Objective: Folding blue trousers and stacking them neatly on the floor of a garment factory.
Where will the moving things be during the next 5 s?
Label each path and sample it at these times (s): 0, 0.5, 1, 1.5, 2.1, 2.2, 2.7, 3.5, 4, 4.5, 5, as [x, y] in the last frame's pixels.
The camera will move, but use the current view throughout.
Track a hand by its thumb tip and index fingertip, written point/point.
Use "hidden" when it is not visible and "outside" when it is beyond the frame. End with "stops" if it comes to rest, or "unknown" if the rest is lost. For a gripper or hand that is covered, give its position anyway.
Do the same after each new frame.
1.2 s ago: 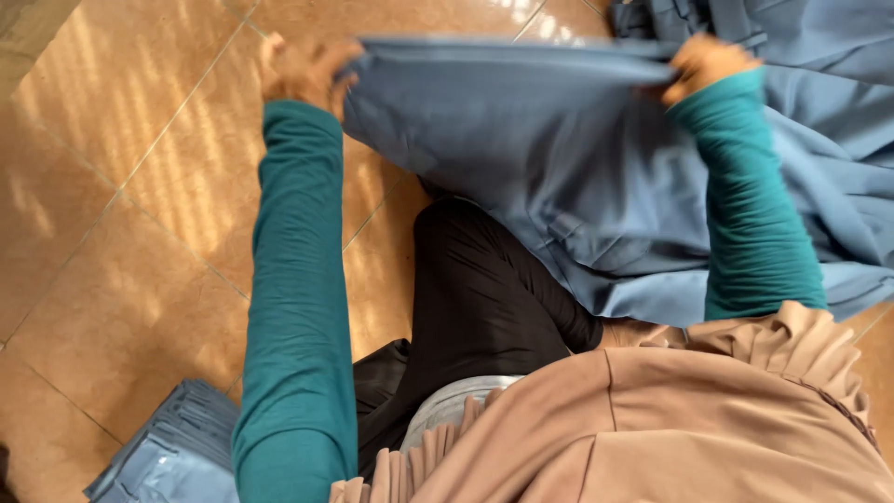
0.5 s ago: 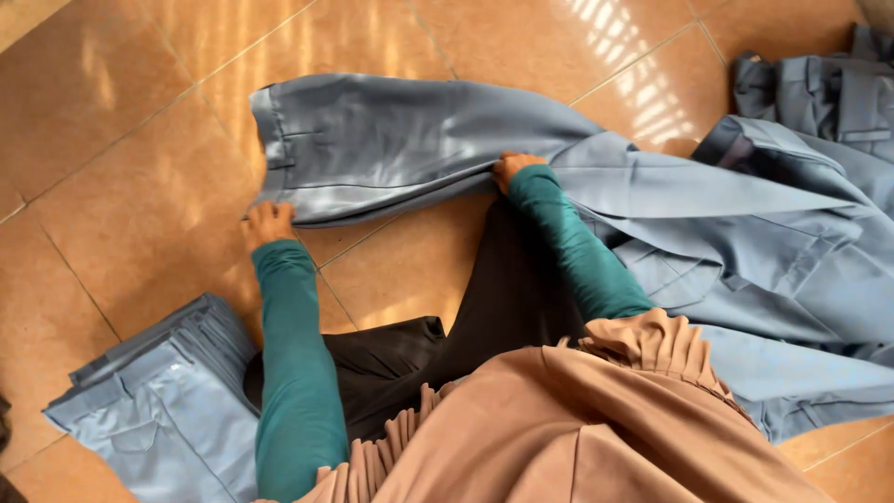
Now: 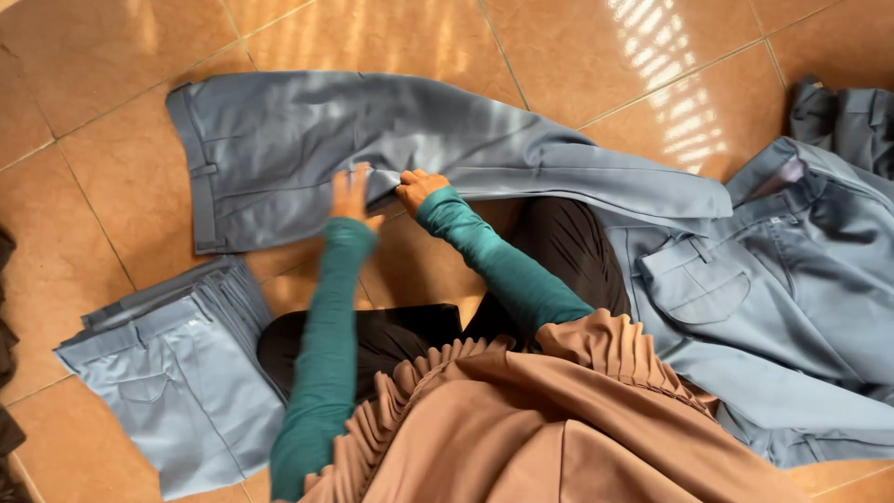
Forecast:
blue trousers: [405, 140] [380, 129] [356, 77] [383, 157] [389, 155] [385, 157] [388, 163] [379, 145] [369, 140] [383, 142] [391, 177]
left hand: [382, 218]/[363, 162] [307, 161]/[310, 126] [129, 162]/[93, 149] [312, 247]/[299, 213] [407, 224]/[405, 224] [402, 222]/[400, 224] [419, 238]/[411, 224] [507, 173]/[508, 161] [406, 180]/[404, 199] [412, 208]/[404, 188] [500, 262]/[481, 256]
right hand: [401, 193]/[405, 195] [565, 155]/[571, 155] [589, 51]/[572, 60] [598, 145]/[601, 137] [585, 147]/[598, 138] [590, 141]/[601, 130] [575, 149]/[600, 136] [538, 50]/[557, 7] [544, 148]/[564, 123] [537, 138]/[531, 108] [377, 202]/[362, 161]

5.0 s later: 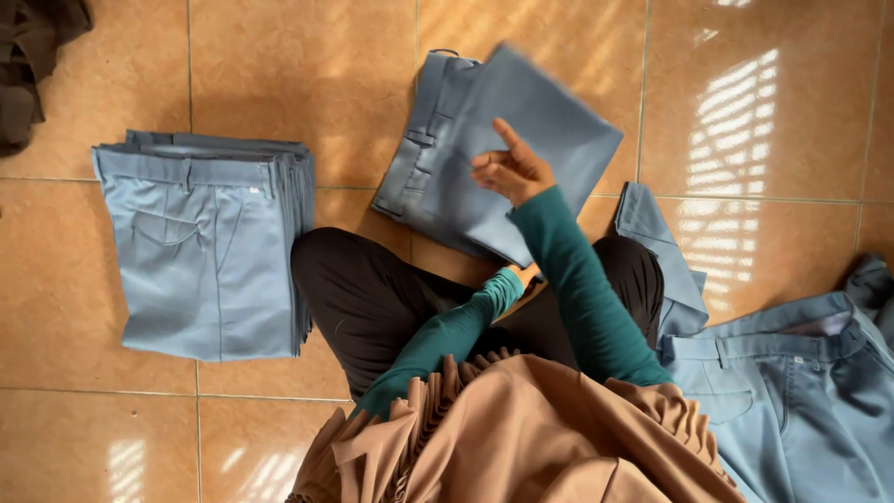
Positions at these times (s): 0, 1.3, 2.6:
blue trousers: [496, 154] [492, 163] [488, 175]
left hand: [541, 279]/[520, 266] [418, 204]/[386, 182] [448, 237]/[443, 239]
right hand: [488, 169]/[496, 125] [492, 275]/[502, 224] [492, 247]/[485, 254]

